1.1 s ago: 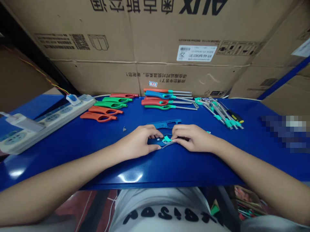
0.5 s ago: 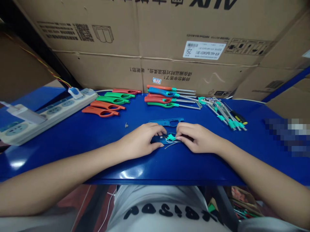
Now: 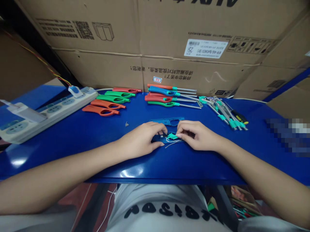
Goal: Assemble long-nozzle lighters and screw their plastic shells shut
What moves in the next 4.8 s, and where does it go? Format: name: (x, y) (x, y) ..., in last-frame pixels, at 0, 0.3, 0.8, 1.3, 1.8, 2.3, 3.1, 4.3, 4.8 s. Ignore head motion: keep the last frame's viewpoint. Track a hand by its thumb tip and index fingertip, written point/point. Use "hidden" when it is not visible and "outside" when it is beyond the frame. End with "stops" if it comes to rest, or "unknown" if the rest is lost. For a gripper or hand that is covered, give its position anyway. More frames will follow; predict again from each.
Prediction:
right hand: (178, 136)/(179, 139) (177, 138)/(178, 141) (179, 139)/(180, 142) (178, 139)/(179, 143) (179, 140)/(181, 144) (179, 141)/(180, 145) (178, 140)/(174, 138) (167, 156)/(176, 146) (180, 138)/(174, 133)

